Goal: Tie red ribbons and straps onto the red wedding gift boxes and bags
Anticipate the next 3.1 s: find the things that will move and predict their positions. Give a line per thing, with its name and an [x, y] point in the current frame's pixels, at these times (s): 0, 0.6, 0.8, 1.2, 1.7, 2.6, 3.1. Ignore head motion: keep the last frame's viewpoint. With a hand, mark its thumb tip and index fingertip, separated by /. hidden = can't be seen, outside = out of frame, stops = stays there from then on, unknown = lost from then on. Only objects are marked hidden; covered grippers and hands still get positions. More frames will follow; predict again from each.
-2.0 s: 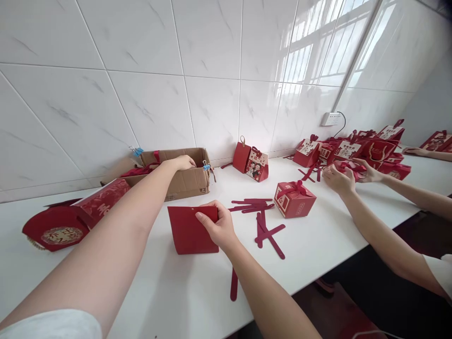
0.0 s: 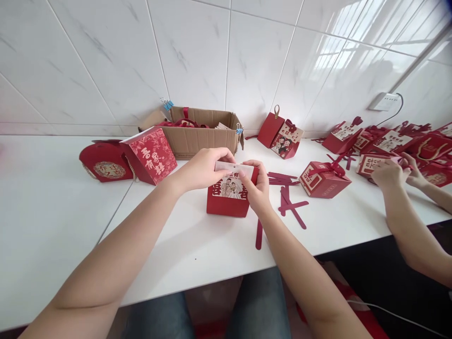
plain red tapered gift box: [229, 195] [228, 193] [228, 192] [227, 192] [227, 192] [219, 192] [216, 191]
white wedding couple card: [232, 182] [230, 177] [230, 177] [230, 177] [230, 177] [219, 182] [215, 181]
left hand: [232, 172]/[234, 167] [235, 163]/[231, 165] [235, 163]/[231, 164] [233, 163]/[230, 164] [234, 164]/[230, 163] [217, 176]/[212, 172] [215, 174]/[209, 171]
right hand: [242, 172]/[245, 167] [241, 166]/[245, 163] [241, 166]/[245, 162] [239, 166]/[245, 163] [240, 165]/[246, 166] [228, 174]/[231, 172] [225, 173]/[229, 171]

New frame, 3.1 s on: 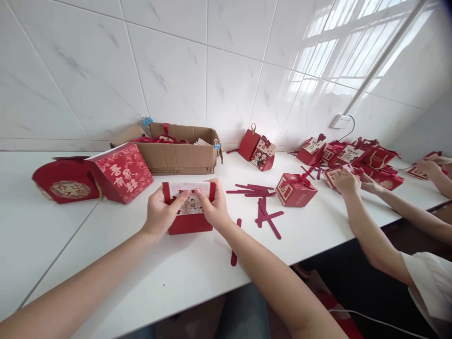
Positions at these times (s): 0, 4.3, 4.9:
plain red tapered gift box: [189, 209] [202, 190] [198, 199]
white wedding couple card: [189, 199] [201, 190] [200, 190]
small brass rivet: hidden [229, 140] [240, 169]
left hand: [189, 192]/[184, 188] [193, 188]/[192, 188] [196, 183]/[191, 182]
right hand: [198, 190]/[203, 188] [231, 143]/[229, 144] [244, 170]/[246, 172]

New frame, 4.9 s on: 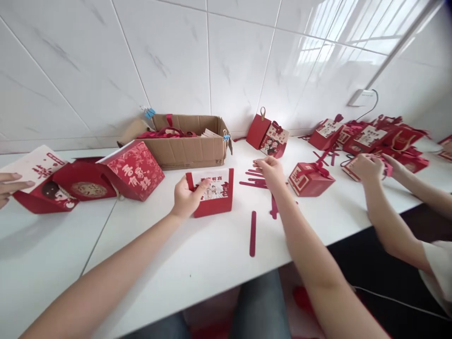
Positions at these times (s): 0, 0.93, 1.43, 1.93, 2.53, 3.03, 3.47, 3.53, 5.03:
plain red tapered gift box: [212, 194] [195, 200] [195, 202] [193, 203] [193, 206] [196, 216] [196, 216] [197, 214] [200, 214]
white wedding couple card: [213, 186] [195, 189] [195, 191] [193, 193] [193, 196] [196, 204] [196, 204] [197, 202] [200, 204]
dark red strap: hidden hidden hidden hidden [236, 165] [202, 194] [202, 193] [203, 192] [213, 200]
small brass rivet: [254, 162] [238, 186] [237, 188] [236, 190] [236, 190] hidden hidden hidden [231, 194]
left hand: [209, 179]/[203, 177] [192, 186]/[187, 181] [191, 187]/[187, 181] [189, 188]/[184, 186] [188, 191]/[184, 184] [194, 196]/[189, 200] [195, 194]/[188, 202] [195, 194]/[188, 201] [197, 197]/[192, 204]
right hand: [256, 161]/[258, 163] [240, 184]/[239, 187] [251, 181]/[249, 174] unknown

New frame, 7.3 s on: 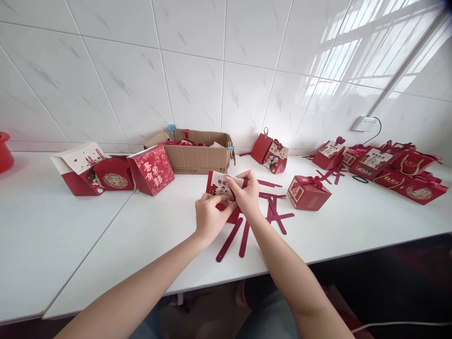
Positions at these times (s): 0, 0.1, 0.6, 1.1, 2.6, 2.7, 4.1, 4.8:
plain red tapered gift box: [222, 196] [223, 196] [222, 195] [221, 195] [220, 202] [218, 203] [208, 201] [212, 197]
white wedding couple card: [223, 186] [224, 187] [224, 189] [223, 189] [220, 196] [219, 198] [210, 199] [213, 194]
dark red strap: [232, 201] [232, 201] [235, 208] [235, 207] [201, 175] [202, 174] [196, 207] [201, 202]
left hand: [235, 203]/[234, 201] [236, 201]/[235, 201] [240, 210]/[233, 203] [242, 209]/[243, 210] [197, 172]/[195, 171] [198, 167]/[196, 167] [206, 193]/[209, 203] [206, 194]/[207, 201]
right hand: [229, 177]/[239, 181] [229, 177]/[239, 181] [229, 177]/[238, 180] [229, 177]/[238, 179] [221, 185]/[232, 185] [220, 188]/[231, 187] [207, 207]/[216, 210] [210, 199]/[217, 202]

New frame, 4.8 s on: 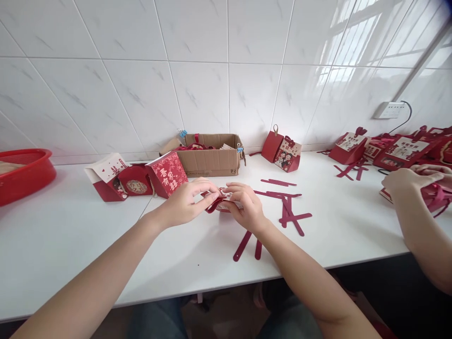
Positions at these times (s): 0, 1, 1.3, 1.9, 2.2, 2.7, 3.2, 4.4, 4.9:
plain red tapered gift box: [225, 200] [217, 206] [218, 206] [217, 208] [217, 207] [223, 212] [227, 196] [319, 171] [317, 175]
white wedding couple card: [225, 197] [217, 204] [218, 204] [217, 206] [217, 205] [227, 208] [229, 183] [320, 163] [319, 165]
dark red strap: [214, 204] [213, 223] [212, 221] [215, 214] [216, 223] [246, 200] [238, 159] hidden hidden
dark red strap: [243, 245] [243, 245] [243, 245] [243, 245] [243, 245] [243, 245] [243, 245] [243, 245] [244, 235]
dark red strap: [258, 249] [258, 249] [258, 249] [258, 249] [258, 249] [258, 249] [258, 249] [258, 249] [255, 238]
left hand: [218, 197]/[220, 204] [211, 226]/[218, 203] [214, 224]/[219, 208] [208, 217]/[208, 204] [206, 215]/[207, 217] [219, 217]/[213, 191] [211, 199]/[211, 195] [187, 189]/[175, 178] [215, 208]/[218, 203]
right hand: [223, 202]/[229, 204] [217, 212]/[221, 217] [217, 213]/[222, 218] [216, 213]/[221, 213] [217, 217]/[212, 214] [235, 196]/[235, 197] [243, 178]/[240, 174] [301, 180]/[329, 179] [234, 192]/[231, 188]

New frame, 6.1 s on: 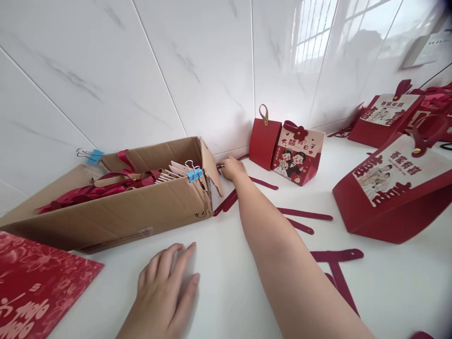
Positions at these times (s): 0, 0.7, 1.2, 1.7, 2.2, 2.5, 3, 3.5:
left hand: [191, 278]/[196, 248] [190, 277]/[195, 248] [190, 278]/[196, 249] [192, 277]/[196, 249] [192, 280]/[196, 248] [192, 280]/[196, 250] [189, 279]/[197, 251] [134, 310]/[152, 285]
right hand: [223, 168]/[217, 164] [223, 167]/[223, 167] [227, 166]/[225, 167] [224, 165]/[226, 166] [225, 165]/[226, 166] [226, 166]/[226, 166] [227, 141]/[226, 146] [216, 267]/[215, 271]

